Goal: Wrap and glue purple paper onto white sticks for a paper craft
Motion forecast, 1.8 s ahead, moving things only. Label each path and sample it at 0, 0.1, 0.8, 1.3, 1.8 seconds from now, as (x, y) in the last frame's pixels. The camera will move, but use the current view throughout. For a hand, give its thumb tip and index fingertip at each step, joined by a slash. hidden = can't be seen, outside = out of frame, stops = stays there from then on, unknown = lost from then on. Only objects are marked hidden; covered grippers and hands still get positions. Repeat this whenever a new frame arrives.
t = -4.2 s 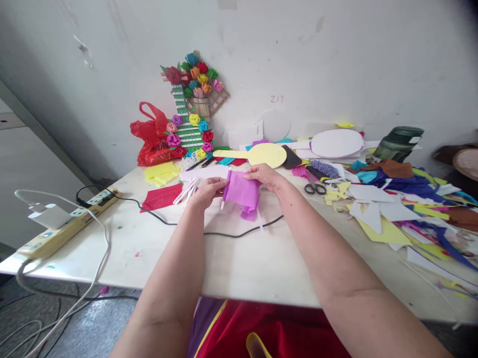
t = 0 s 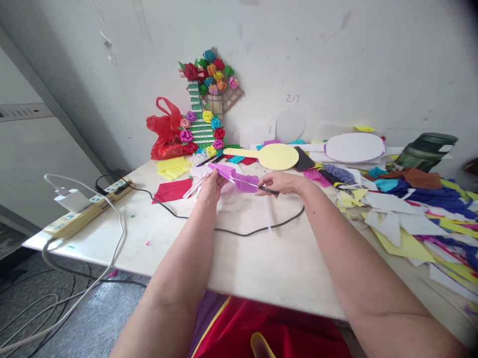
black-handled scissors: (263, 189) (260, 189) (253, 187) stops
right hand: (256, 195)/(259, 193) (253, 195)/(257, 193) (247, 191)/(255, 194) stops

